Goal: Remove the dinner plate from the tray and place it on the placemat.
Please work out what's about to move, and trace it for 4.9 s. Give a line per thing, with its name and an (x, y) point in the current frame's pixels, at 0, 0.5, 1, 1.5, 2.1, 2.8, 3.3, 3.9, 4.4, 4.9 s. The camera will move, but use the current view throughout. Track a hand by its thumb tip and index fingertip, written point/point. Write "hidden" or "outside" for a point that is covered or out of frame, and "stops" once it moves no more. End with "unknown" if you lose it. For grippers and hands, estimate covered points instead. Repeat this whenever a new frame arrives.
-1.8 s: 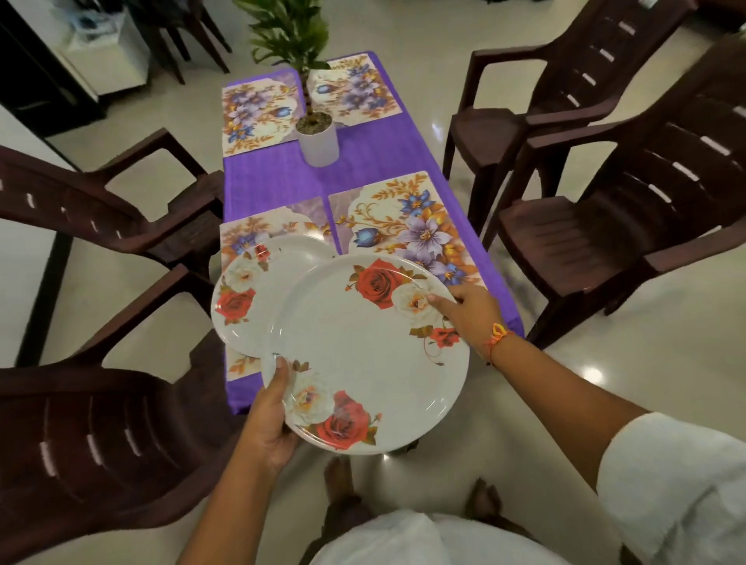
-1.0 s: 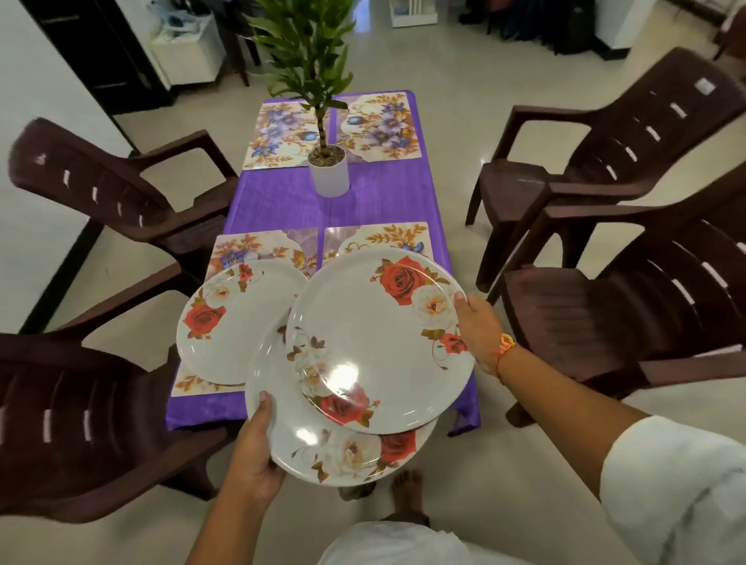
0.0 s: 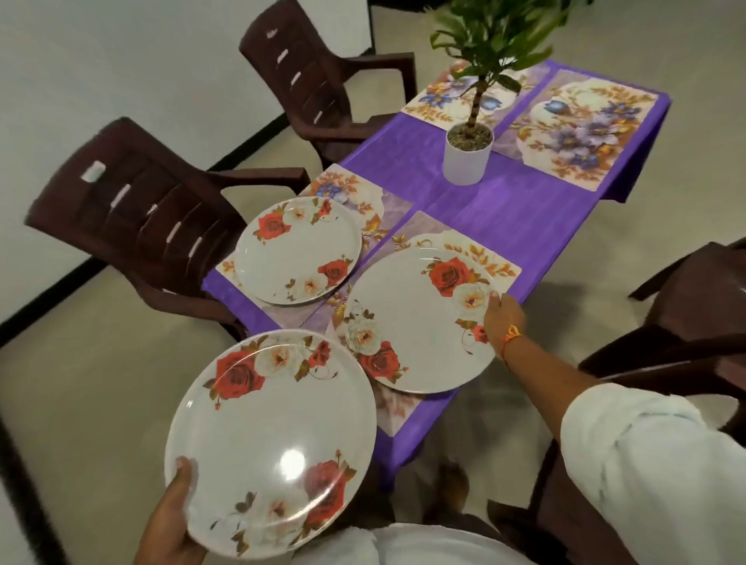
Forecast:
white rose-patterned dinner plate: (422, 319) (414, 313) (418, 311) (421, 288) stops
white rose-patterned dinner plate: (272, 443) (296, 437) (333, 379) (461, 286) (556, 208) (606, 113) (584, 111) (584, 123) stops
white rose-patterned dinner plate: hidden hidden hidden hidden (601, 214) (611, 137) (630, 103) (652, 63) (648, 33) outside
left hand: (197, 452)/(231, 456) (213, 452)/(252, 443) (261, 382)/(289, 377) (401, 269)/(410, 281) (507, 204)/(510, 208) (529, 167)/(532, 187) unknown
right hand: (496, 290)/(492, 302) (479, 295)/(481, 289) (461, 259)/(461, 273) (495, 221)/(498, 232) (592, 147)/(585, 167) (656, 78)/(640, 97) (622, 76)/(615, 95) (615, 96)/(622, 108) (609, 44)/(606, 73) (645, 2)/(648, 14)

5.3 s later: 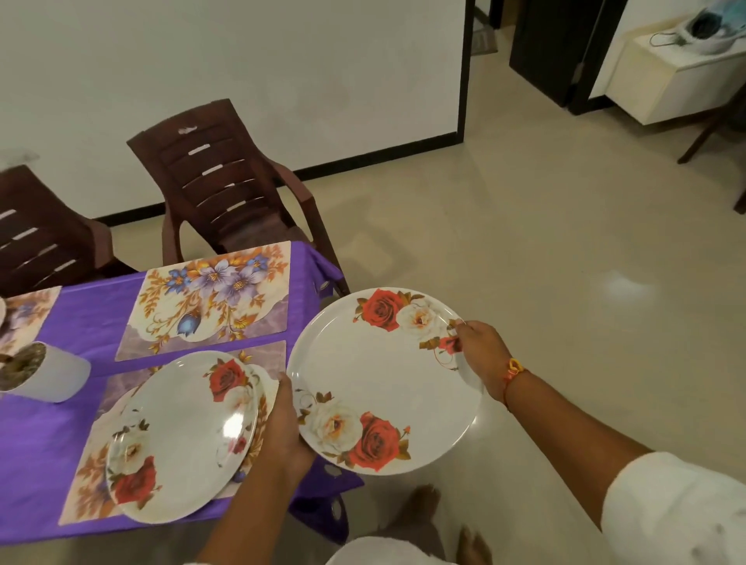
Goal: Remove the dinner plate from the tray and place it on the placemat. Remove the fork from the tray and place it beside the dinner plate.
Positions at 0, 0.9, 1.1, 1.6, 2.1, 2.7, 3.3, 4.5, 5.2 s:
white rose-patterned dinner plate: (385, 381) (307, 217) (293, 198) (246, 207) (206, 248) (201, 247) (228, 193) hidden hidden
left hand: (291, 373)/(323, 371) (260, 281)/(271, 278) (260, 275)/(262, 275) (257, 302)/(250, 299) (236, 321)/(224, 330) (234, 321)/(227, 331) (278, 164)/(263, 177) (224, 98)/(214, 107) (142, 126)/(137, 138)
right hand: (460, 325)/(447, 345) (339, 195)/(335, 203) (308, 191)/(304, 198) (244, 220)/(243, 220) (209, 253)/(207, 255) (208, 252)/(205, 257) (272, 152)/(268, 159) (219, 97)/(219, 101) (130, 122)/(128, 130)

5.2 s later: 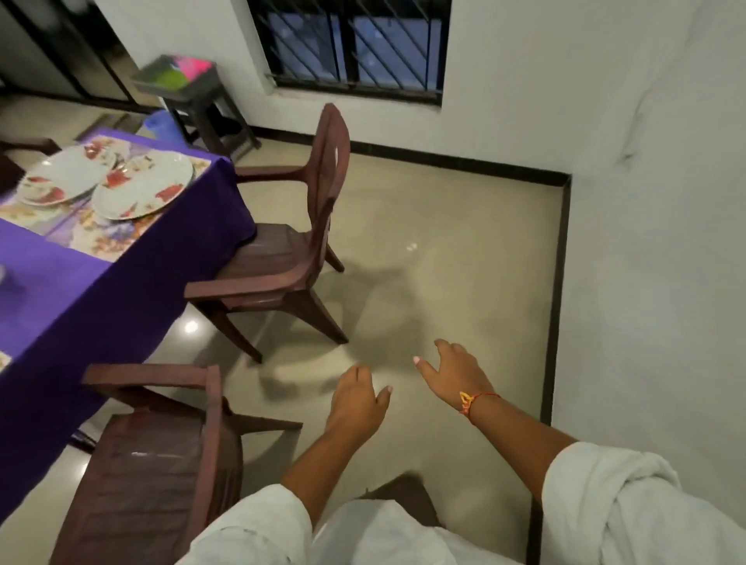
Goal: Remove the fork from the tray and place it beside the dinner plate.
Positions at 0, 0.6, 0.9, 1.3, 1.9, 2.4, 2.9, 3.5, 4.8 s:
left hand: (387, 383)/(367, 364) (434, 187)/(417, 189) (430, 120)/(412, 132) (388, 77)/(372, 84) (305, 53)/(294, 63) (246, 39)/(236, 49) (193, 31)/(190, 39) (168, 46)/(169, 50) (180, 88)/(179, 92)
right hand: (417, 358)/(438, 345) (456, 165)/(466, 163) (438, 113)/(445, 114) (395, 61)/(398, 66) (309, 33)/(313, 39) (249, 27)/(255, 34) (197, 27)/(203, 32) (170, 35)/(172, 37) (170, 68)/(172, 74)

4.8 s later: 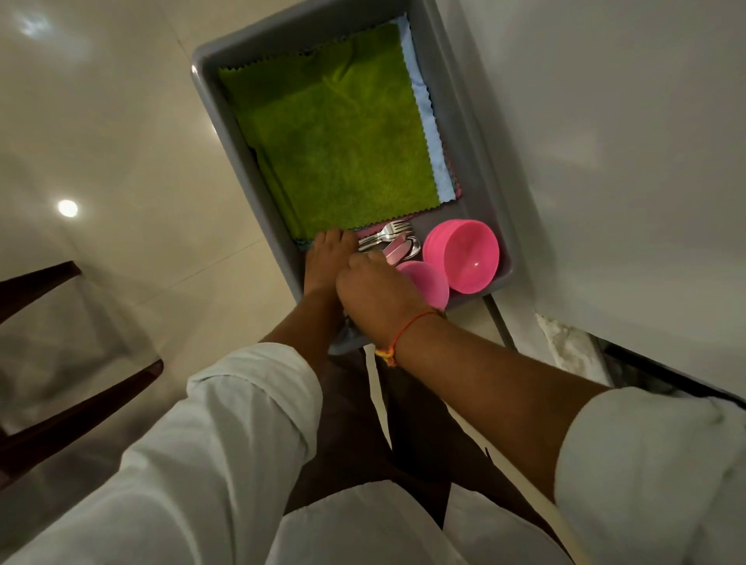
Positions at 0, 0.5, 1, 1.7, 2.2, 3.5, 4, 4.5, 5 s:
bunch of steel forks: (379, 237) (376, 238) (364, 235) (363, 235) (357, 231) outside outside outside outside
left hand: (352, 256)/(346, 250) (358, 250)/(353, 245) (353, 256)/(347, 261) (357, 250)/(348, 249) (349, 251)/(334, 251) outside outside outside outside
right hand: (355, 284)/(351, 284) (350, 285)/(357, 296) (360, 262)/(362, 258) (364, 246)/(355, 245) (355, 239)/(345, 243) outside outside outside outside

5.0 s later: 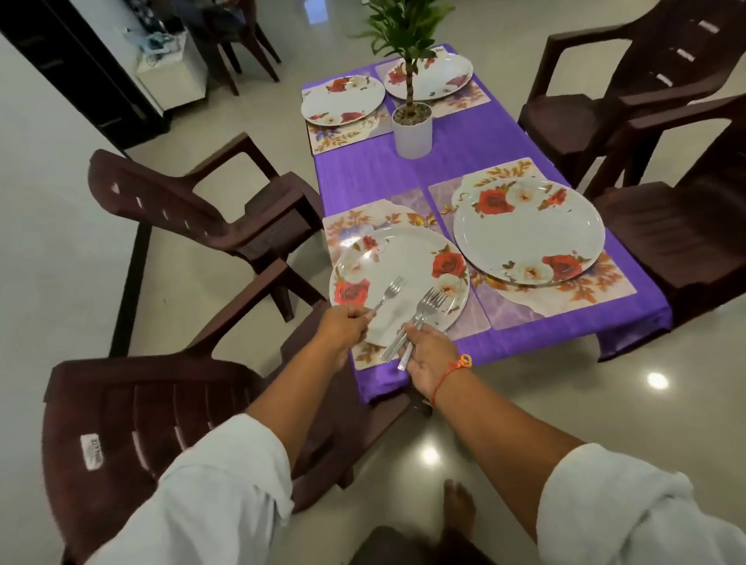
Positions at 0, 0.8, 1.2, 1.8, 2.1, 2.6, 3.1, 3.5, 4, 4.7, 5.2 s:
bunch of steel forks: (415, 328) (395, 281) (394, 287) (318, 359) (241, 397) (96, 331) (91, 262) (124, 198) (152, 145) (205, 129) (251, 93)
steel fork: (377, 305) (360, 225) stops
steel fork: hidden hidden hidden hidden hidden (78, 320) (77, 263) (98, 190) (137, 136) (200, 118) (266, 81)
left hand: (372, 319)/(373, 321) (350, 230)/(350, 229) (349, 227)/(348, 225) (300, 367)/(301, 369) (206, 422)/(218, 409) (71, 336)/(76, 331) (67, 272)/(77, 268) (95, 197)/(95, 193) (129, 141)/(136, 141) (195, 121)/(197, 120) (260, 87)/(260, 84)
right hand: (403, 329)/(399, 326) (387, 283)/(387, 282) (385, 289)/(387, 290) (306, 359)/(303, 357) (224, 399)/(228, 393) (84, 332)/(92, 328) (80, 261)/(90, 261) (115, 195)/(123, 198) (147, 143)/(152, 147) (205, 126)/(206, 127) (251, 90)/(252, 91)

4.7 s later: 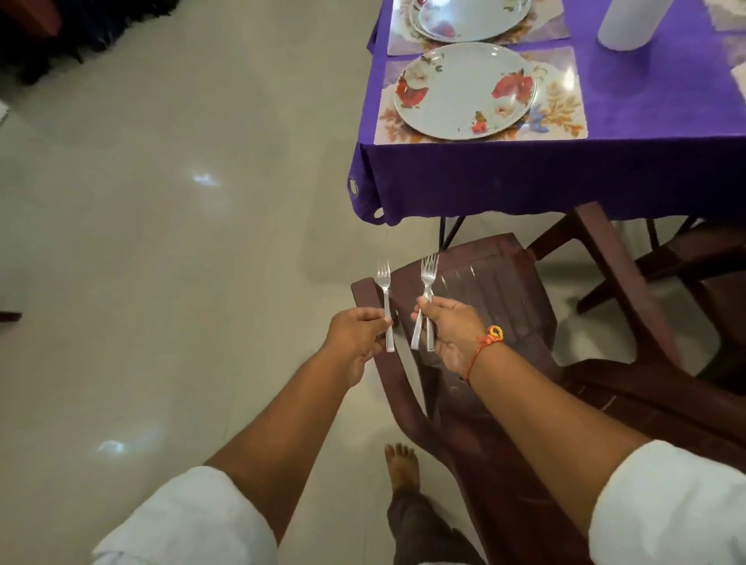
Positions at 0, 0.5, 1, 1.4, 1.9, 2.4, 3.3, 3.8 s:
bunch of steel forks: (425, 301) (427, 168) (424, 120) (422, 119) (374, 125) (323, 79) (426, 7) outside
steel fork: (387, 306) (384, 151) (388, 116) (390, 111) (390, 112) (390, 112) hidden hidden
steel fork: hidden hidden hidden hidden hidden (308, 64) outside outside
left hand: (388, 318)/(387, 313) (388, 168)/(387, 162) (385, 126)/(391, 121) (388, 124)/(386, 117) (352, 133)/(356, 135) (295, 79)/(297, 75) outside outside
right hand: (417, 299)/(417, 300) (419, 167)/(419, 168) (417, 116)/(418, 123) (415, 114)/(419, 122) (366, 119)/(368, 127) (320, 74)/(315, 75) (420, 10)/outside outside

